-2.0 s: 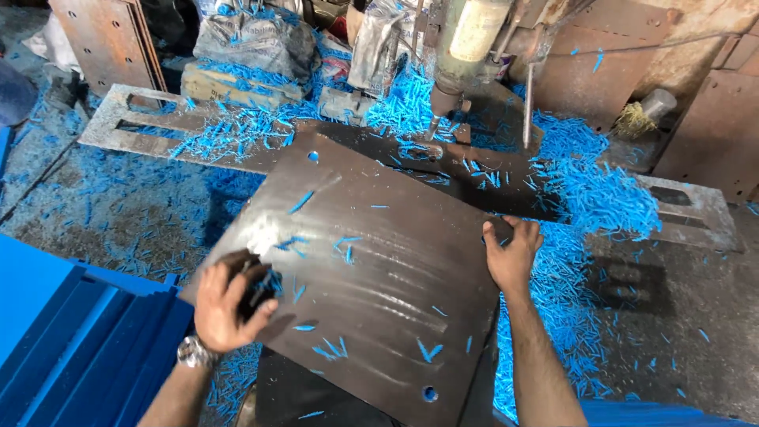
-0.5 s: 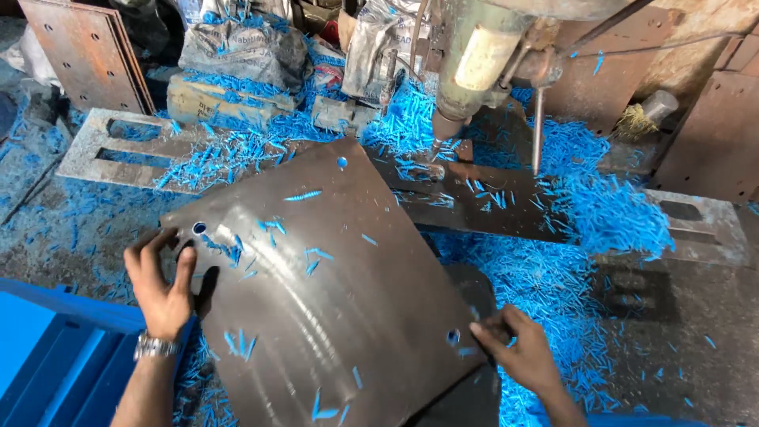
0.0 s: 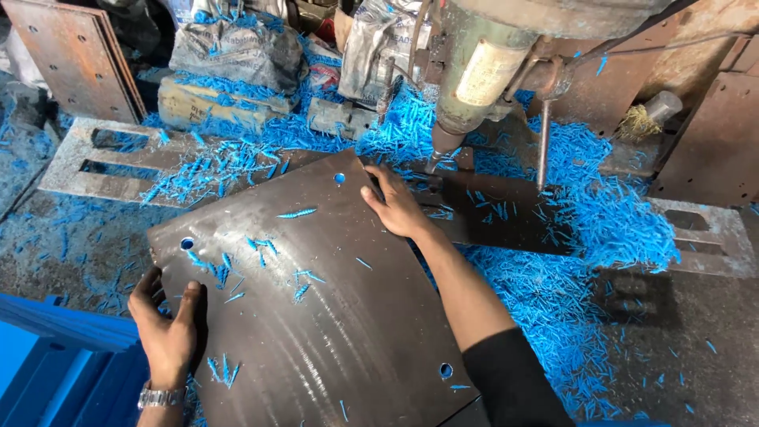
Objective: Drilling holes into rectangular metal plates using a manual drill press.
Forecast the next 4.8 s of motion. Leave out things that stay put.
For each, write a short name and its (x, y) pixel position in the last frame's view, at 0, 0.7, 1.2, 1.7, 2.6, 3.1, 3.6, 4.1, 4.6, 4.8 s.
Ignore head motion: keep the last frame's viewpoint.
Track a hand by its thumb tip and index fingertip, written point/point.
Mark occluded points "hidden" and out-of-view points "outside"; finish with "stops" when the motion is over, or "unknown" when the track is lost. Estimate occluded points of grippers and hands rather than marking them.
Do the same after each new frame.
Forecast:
brown metal template plate: (311, 302) (314, 301) (319, 297) (318, 301) (371, 315) (381, 299) (382, 300) (385, 299) stops
left hand: (195, 289)/(155, 272) (193, 282)/(161, 276) (199, 277)/(172, 274) (179, 274)/(178, 275) (255, 257)/(247, 241) (267, 232)/(253, 226) (268, 236)/(255, 224) (349, 215)/(334, 183) (325, 169)/(310, 158) (374, 178)/(348, 154)
right hand: (367, 191)/(368, 170) (525, 230)/(556, 211) (403, 206)/(404, 177) (482, 319)/(486, 304) (518, 425)/(512, 388) (504, 417)/(517, 360) (503, 417)/(518, 356) (504, 421)/(520, 358) stops

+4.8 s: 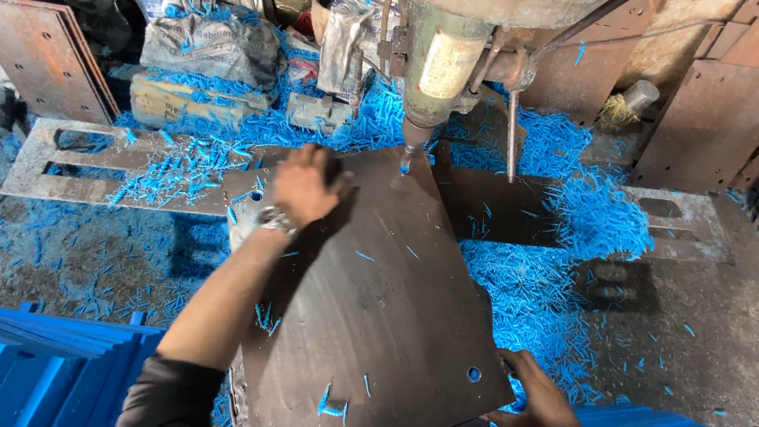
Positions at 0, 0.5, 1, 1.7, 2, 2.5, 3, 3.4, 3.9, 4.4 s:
drill press feed handle: (514, 103) (514, 103) (514, 103) (508, 100) (573, 73) (551, 119) (532, 133) (531, 131) stops
left hand: (348, 175)/(322, 151) (390, 182)/(355, 156) (390, 183)/(356, 155) (392, 192)/(358, 154) stops
right hand: (487, 417)/(498, 353) (490, 413)/(495, 357) (505, 394)/(494, 359) (672, 54)/(686, 52) (651, 62)/(648, 63) (575, 169)/(588, 164) (541, 198)/(550, 200) (537, 203)/(545, 205) (530, 200)/(536, 206) (524, 199)/(531, 206)

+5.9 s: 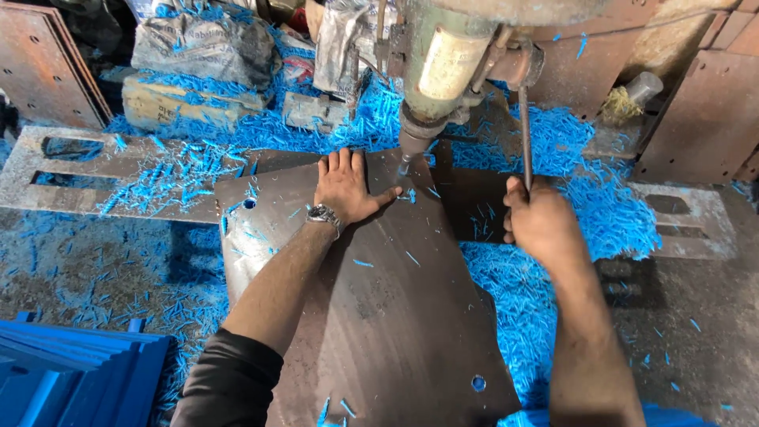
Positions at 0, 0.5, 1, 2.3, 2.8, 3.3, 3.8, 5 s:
drill press feed handle: (525, 125) (522, 119) (524, 120) (512, 119) (506, 116) (510, 113) (508, 112) (505, 108)
right hand: (512, 182)/(514, 208) (508, 179)/(500, 216) (507, 177)/(496, 207) (488, 164)/(477, 194) (474, 162)/(475, 181) (475, 164)/(474, 180) (476, 154)/(473, 168) (480, 131)/(476, 143)

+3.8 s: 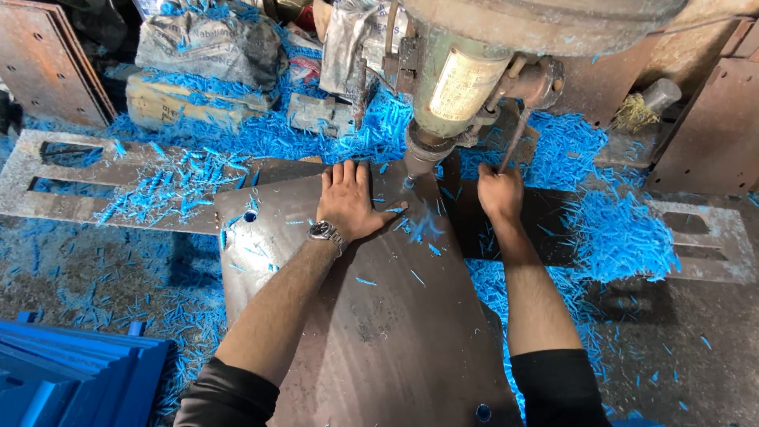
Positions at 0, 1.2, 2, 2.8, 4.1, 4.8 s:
brown metal template plate: (365, 312) (364, 309) (361, 301) (359, 298) (357, 297) (361, 326)
drill press feed handle: (519, 128) (516, 124) (512, 117) (519, 108) (526, 144) (528, 131)
right hand: (485, 170)/(482, 184) (489, 146)/(485, 159) (486, 133)/(493, 131) (513, 121)/(508, 115) (488, 203)/(492, 203) (515, 208)/(519, 200)

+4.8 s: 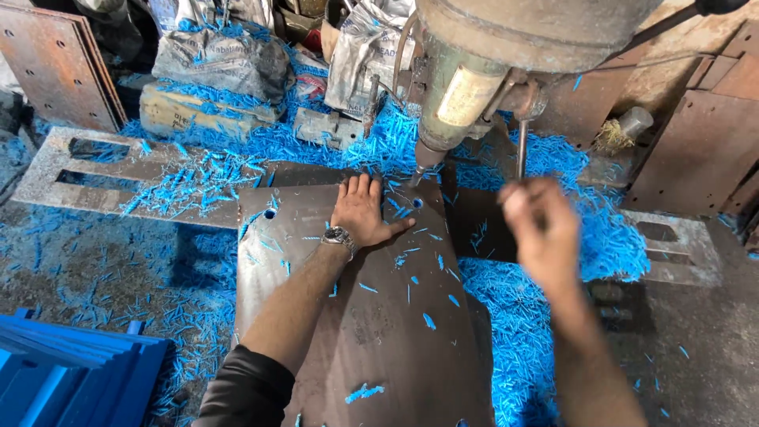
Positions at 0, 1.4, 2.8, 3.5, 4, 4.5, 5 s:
brown metal template plate: (365, 318) (363, 333) (372, 366) (487, 384) outside (674, 376) (625, 337)
drill press feed handle: (523, 136) (516, 158) stops
left hand: (412, 222)/(373, 182) (296, 201)/(268, 184) (231, 364)/(214, 361) (282, 365)/(286, 358) (590, 356)/(568, 359) (462, 358)/(461, 338) (159, 342)/(159, 338)
right hand: (511, 202)/(514, 196) outside/(497, 400) (513, 354)/(509, 350) (635, 410)/(624, 402) outside unknown

